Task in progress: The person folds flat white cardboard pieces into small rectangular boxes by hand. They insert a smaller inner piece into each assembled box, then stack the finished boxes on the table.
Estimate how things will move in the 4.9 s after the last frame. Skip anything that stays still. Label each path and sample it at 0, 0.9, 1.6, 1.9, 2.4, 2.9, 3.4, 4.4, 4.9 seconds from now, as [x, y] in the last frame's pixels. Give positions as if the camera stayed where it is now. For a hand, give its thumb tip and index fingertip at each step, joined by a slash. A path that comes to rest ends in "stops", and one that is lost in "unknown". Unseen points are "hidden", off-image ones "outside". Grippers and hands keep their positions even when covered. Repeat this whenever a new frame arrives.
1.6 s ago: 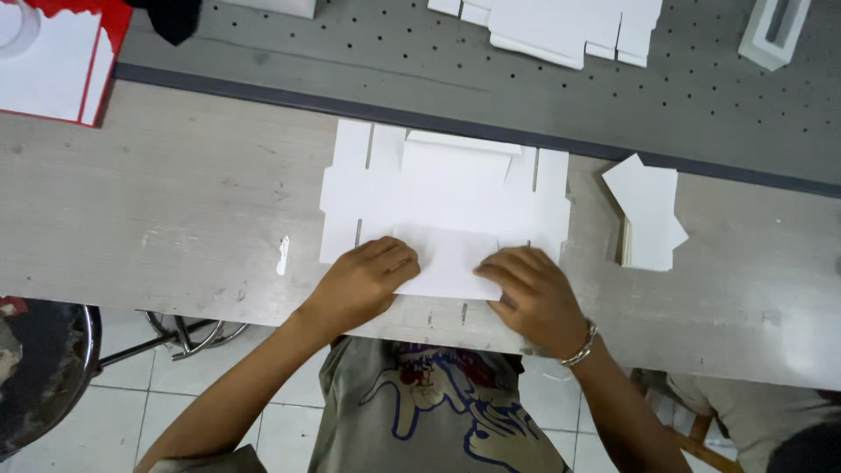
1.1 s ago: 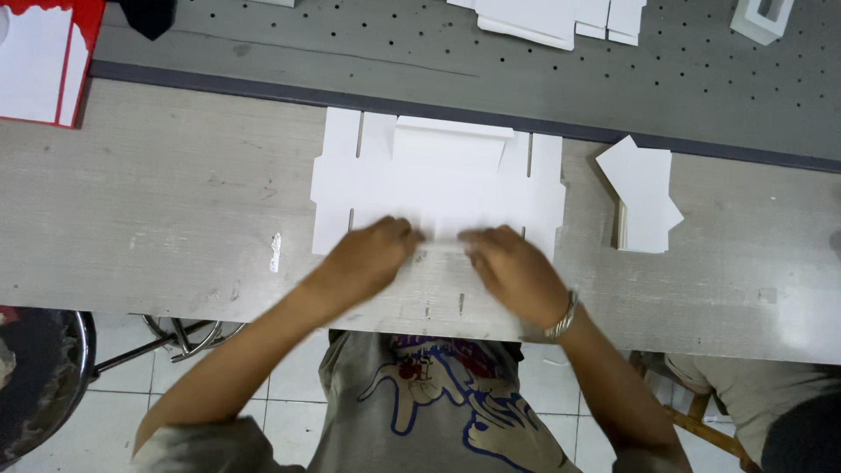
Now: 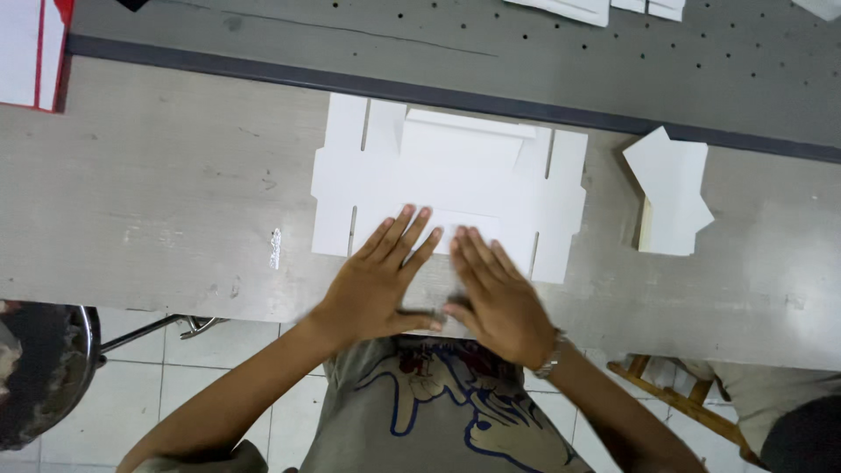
white cardboard box blank: [448, 189] [445, 191] [448, 192] [449, 190] [444, 238] [449, 181] [457, 212] [471, 195] [465, 188]
left hand: [442, 340]/[439, 232] [427, 214]/[437, 196] [463, 294]/[456, 181] [472, 290]/[457, 179] [429, 275]/[450, 255] [416, 302]/[426, 240] [421, 359]/[422, 280] [413, 257]/[429, 231] [437, 247]/[463, 232]
right hand: [440, 310]/[449, 245] [465, 223]/[459, 200] [443, 260]/[472, 175] [442, 289]/[456, 173] [515, 199]/[518, 183] [495, 218]/[535, 192] [458, 343]/[450, 279] [531, 256]/[529, 229] [503, 244]/[483, 223]

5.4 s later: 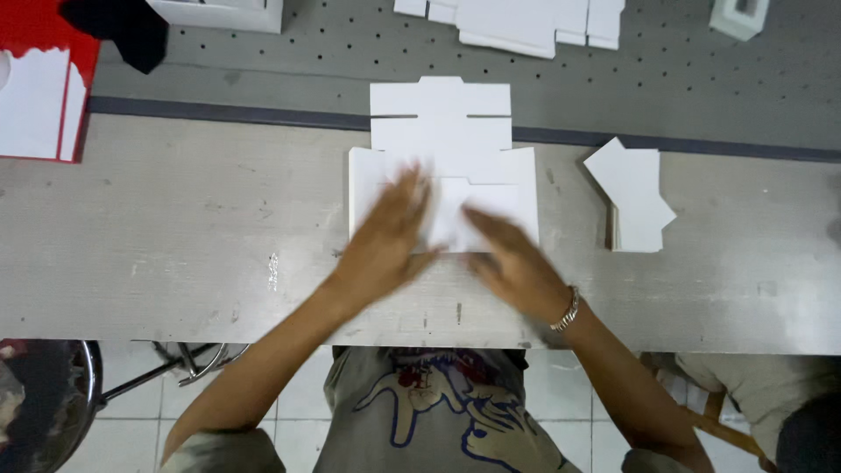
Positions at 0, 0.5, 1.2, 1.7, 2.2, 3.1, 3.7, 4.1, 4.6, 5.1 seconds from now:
white cardboard box blank: [442, 201] [447, 171] [445, 159] [440, 163] [445, 177] [441, 175] [422, 182] [424, 196] stops
left hand: [448, 250]/[434, 182] [409, 280]/[421, 266] [433, 284]/[439, 234] [424, 250]/[431, 223] [426, 218]/[432, 204] [432, 200]/[418, 139] [376, 246]/[367, 218] [352, 248]/[352, 232] [354, 225]/[344, 226] [360, 220]/[336, 180]
right hand: [466, 264]/[461, 208] [472, 290]/[462, 265] [465, 251]/[455, 234] [448, 261]/[445, 219] [458, 218]/[457, 206] [427, 240]/[429, 160] [380, 265]/[378, 232] [390, 284]/[370, 230] [373, 222]/[389, 221] [368, 219]/[362, 194]

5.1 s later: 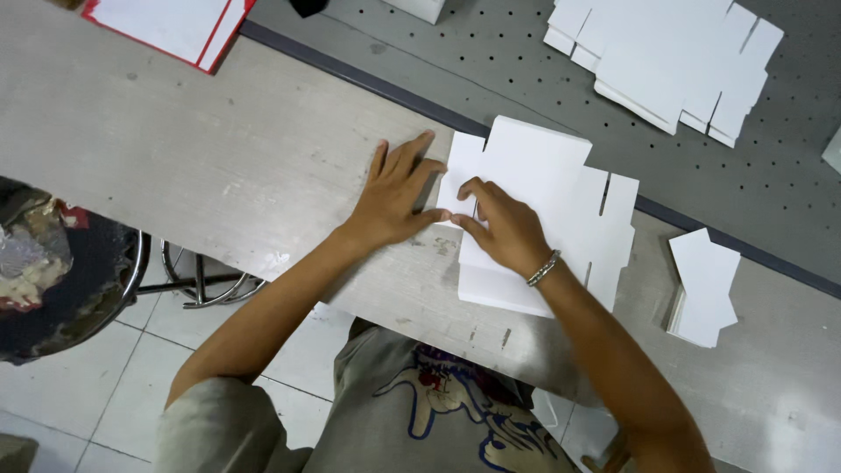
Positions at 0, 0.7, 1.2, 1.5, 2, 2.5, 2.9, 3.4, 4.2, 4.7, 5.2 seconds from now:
white cardboard box blank: [526, 217] [500, 216] [435, 181] [455, 218] [477, 236] [480, 228] [483, 226] [486, 226] [518, 230] [526, 232] [531, 224]
left hand: [451, 217]/[443, 173] [412, 156]/[395, 104] [501, 273]/[467, 235] [544, 438]/[540, 418] [509, 261]/[533, 261] [520, 273]/[521, 267] [526, 292]/[534, 270] [514, 182]/[527, 131] [465, 338]/[499, 273] [466, 291]/[490, 277] [505, 234]/[515, 229]
right hand: [458, 220]/[460, 195] [462, 253]/[452, 250] [531, 295]/[523, 259] [523, 288]/[521, 278] [541, 302]/[532, 286] [540, 280]/[550, 286] [540, 276]/[543, 268] [549, 270]/[585, 239] [482, 353]/[492, 288] [529, 358]/[521, 292] [560, 247]/[605, 216]

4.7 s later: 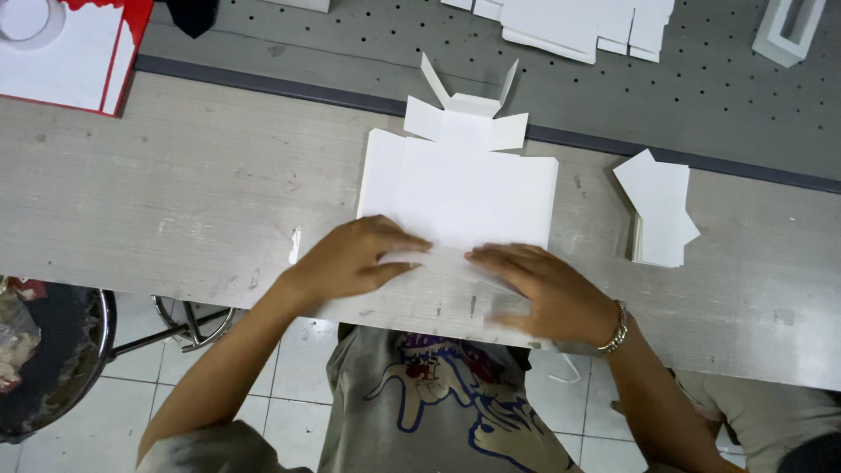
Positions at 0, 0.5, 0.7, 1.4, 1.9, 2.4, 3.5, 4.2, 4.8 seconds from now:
white cardboard box blank: [456, 197] [468, 188] [468, 183] [466, 165] [469, 173] [473, 164] [477, 181] [476, 176] [481, 190]
left hand: [409, 269]/[432, 250] [444, 204]/[452, 197] [440, 242]/[456, 222] [427, 217]/[437, 206] [426, 267]/[430, 258] [433, 264]/[446, 246] [459, 233]/[457, 225] [488, 256]/[488, 169] [465, 242]/[468, 200]
right hand: [489, 320]/[468, 258] [505, 205]/[538, 162] [484, 243]/[473, 224] [503, 225]/[501, 214] [487, 273]/[482, 266] [482, 253]/[478, 241] [485, 239]/[484, 237] [422, 261]/[464, 184] [472, 245]/[471, 203]

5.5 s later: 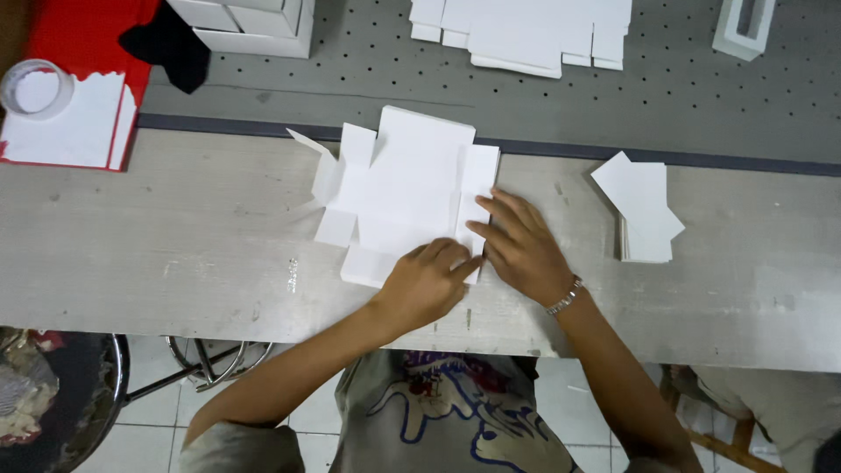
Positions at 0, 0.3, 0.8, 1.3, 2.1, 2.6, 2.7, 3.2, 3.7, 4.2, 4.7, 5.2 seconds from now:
white cardboard box blank: [410, 204] [415, 212] [417, 209] [416, 206] [418, 233] [495, 151] [479, 174] [456, 190] [453, 192] [461, 194] [455, 194] [464, 199]
left hand: [461, 280]/[475, 261] [480, 277]/[486, 243] [456, 247]/[466, 208] [463, 257]/[469, 243] [438, 308]/[471, 286] [394, 263]/[421, 250] [416, 270]/[434, 228] [377, 242]/[398, 230] [372, 232]/[383, 213] [386, 209]/[375, 157] [387, 209]/[363, 174] [386, 238]/[399, 225]
right hand: [486, 235]/[471, 225] [483, 268]/[478, 248] [485, 224]/[502, 199] [478, 256]/[476, 220] [519, 203]/[520, 193] [527, 203]/[544, 175] [503, 226]/[507, 210] [452, 313]/[447, 309] [410, 231]/[407, 217] [406, 206]/[409, 173] [401, 235]/[401, 191] [567, 261]/[580, 226]

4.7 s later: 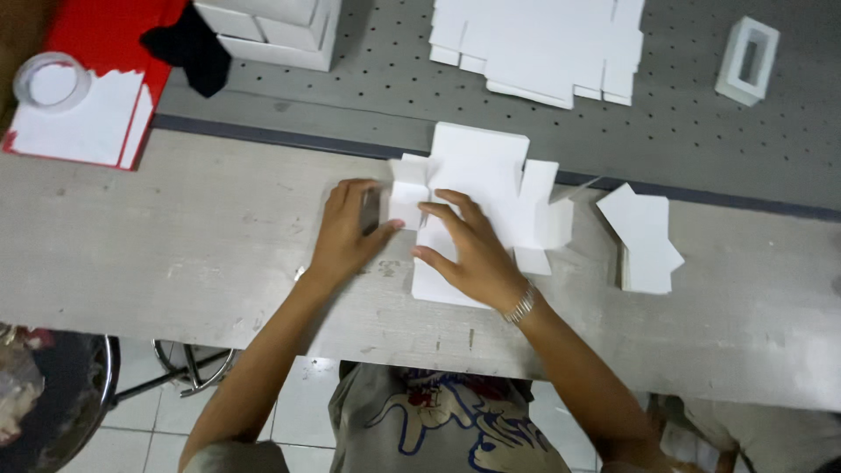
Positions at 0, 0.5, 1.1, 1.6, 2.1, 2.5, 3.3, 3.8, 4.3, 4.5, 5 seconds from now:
white cardboard box blank: [472, 214] [478, 219] [480, 200] [479, 211] [477, 208] [476, 208] [476, 209] [477, 204] [485, 192] stops
left hand: [403, 224]/[381, 189] [399, 252]/[413, 241] [424, 236]/[437, 235] [438, 222]/[474, 222] [446, 224]/[464, 224] [449, 225]/[464, 225] [425, 232]/[459, 225] [422, 232]/[464, 224] [437, 227]/[451, 198] [438, 227]/[453, 191] [441, 230]/[452, 207]
right hand: [417, 252]/[419, 208] [575, 287]/[590, 253] [554, 243]/[539, 225] [502, 231]/[505, 215] [492, 229]/[492, 225] [491, 228]/[489, 224] [516, 270]/[486, 224] [522, 245]/[487, 224] [514, 225]/[537, 199] [508, 221]/[516, 210] [509, 232]/[509, 209]

